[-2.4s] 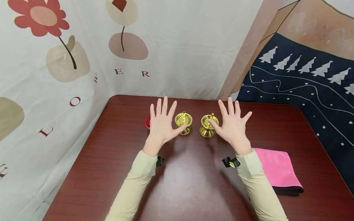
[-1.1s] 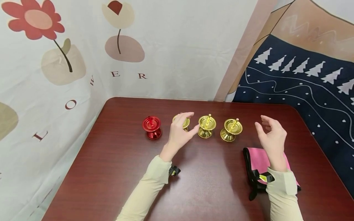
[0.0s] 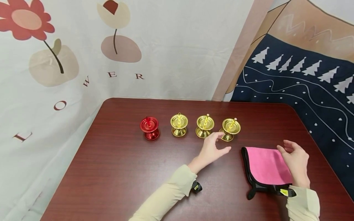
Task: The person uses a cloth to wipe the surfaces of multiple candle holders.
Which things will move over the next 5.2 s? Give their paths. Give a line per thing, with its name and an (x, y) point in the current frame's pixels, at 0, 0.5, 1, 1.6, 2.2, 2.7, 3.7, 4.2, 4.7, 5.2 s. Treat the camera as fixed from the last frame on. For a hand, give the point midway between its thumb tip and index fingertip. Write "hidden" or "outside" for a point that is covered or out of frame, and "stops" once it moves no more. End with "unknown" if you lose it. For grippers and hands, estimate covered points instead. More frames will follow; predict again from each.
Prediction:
pink cloth with black trim: (267, 167) (267, 167) (267, 167) (264, 163) (264, 164) (267, 166) hidden hidden (236, 140) (230, 134)
gold candle holder: (230, 130) (230, 130) (229, 129) (229, 128) (230, 130) (229, 133) (227, 139) (225, 135) (217, 132) (211, 129)
left hand: (223, 141) (222, 136) (223, 133) (224, 134) (224, 135) (222, 139) (219, 145) (216, 142) (209, 137) (203, 133)
right hand: (278, 145) (276, 151) (276, 154) (276, 156) (274, 156) (275, 154) (279, 143) (267, 136) (240, 136) (225, 133)

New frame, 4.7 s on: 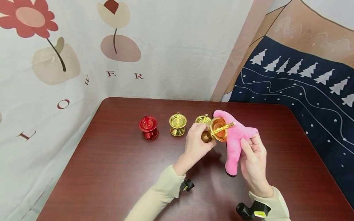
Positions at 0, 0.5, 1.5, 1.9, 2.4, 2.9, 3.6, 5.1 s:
pink cloth with black trim: (235, 136) (230, 131) (219, 125) (222, 125) (214, 126) (214, 125) (213, 125) (200, 123)
gold candle holder: (215, 131) (210, 128) (201, 128) (197, 126) (196, 124) (197, 124) (192, 121) (186, 118)
left hand: (207, 137) (202, 133) (190, 132) (187, 129) (187, 128) (187, 128) (185, 127) (182, 123)
right hand: (238, 135) (224, 132) (217, 121) (223, 119) (207, 124) (211, 120) (208, 125) (196, 131)

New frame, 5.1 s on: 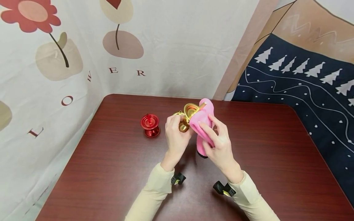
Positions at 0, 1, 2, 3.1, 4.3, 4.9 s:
pink cloth with black trim: (203, 123) (214, 120) (214, 113) (204, 146) (220, 130) (223, 135)
gold candle holder: (189, 117) (193, 121) (198, 125) (193, 121) (200, 130) (200, 129)
left hand: (185, 122) (186, 124) (189, 128) (184, 124) (193, 137) (193, 135)
right hand: (199, 131) (206, 124) (211, 117) (205, 127) (212, 116) (219, 121)

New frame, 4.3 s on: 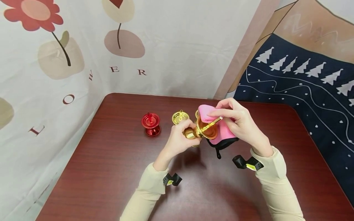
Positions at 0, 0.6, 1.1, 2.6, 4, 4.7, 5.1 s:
pink cloth with black trim: (221, 130) (224, 135) (223, 146) (210, 144) (210, 136) (206, 150) (207, 150)
gold candle holder: (201, 130) (201, 128) (195, 122) (207, 121) (208, 116) (209, 118) (207, 116)
left hand: (194, 136) (194, 134) (189, 129) (198, 131) (193, 127) stops
right hand: (213, 115) (220, 120) (221, 129) (214, 127) (208, 133) (208, 126) (207, 130)

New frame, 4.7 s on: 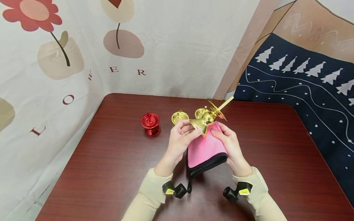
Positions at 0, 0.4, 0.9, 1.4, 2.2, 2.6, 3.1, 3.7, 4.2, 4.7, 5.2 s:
pink cloth with black trim: (206, 150) (206, 150) (212, 144) (211, 143) (210, 143) (209, 145) (203, 150) (210, 156) (214, 162) (218, 160) (226, 156)
gold candle holder: (209, 118) (206, 116) (204, 115) (210, 116) (209, 116) (205, 117) (203, 117) (209, 128) (209, 135) (212, 131) (214, 123)
left hand: (193, 127) (192, 125) (192, 126) (194, 130) (192, 132) (191, 130) (189, 128) (197, 135) (201, 141) (204, 136) (209, 127)
right hand: (207, 126) (206, 130) (213, 129) (207, 129) (208, 125) (207, 132) (203, 134) (212, 135) (213, 141) (217, 138) (229, 140)

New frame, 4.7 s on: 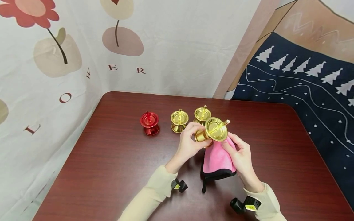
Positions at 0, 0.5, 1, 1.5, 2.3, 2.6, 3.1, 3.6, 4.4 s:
pink cloth with black trim: (218, 160) (226, 156) (236, 158) (239, 160) (238, 160) stops
gold candle holder: (212, 131) (214, 123) (226, 120) (232, 122) (230, 122) (230, 123) (228, 124) stops
left hand: (204, 136) (209, 126) (220, 125) (226, 126) (224, 127) (223, 127) (221, 128) (217, 130) (196, 121)
right hand: (217, 138) (229, 140) (239, 142) (245, 144) (243, 145) (242, 145) (241, 145) stops

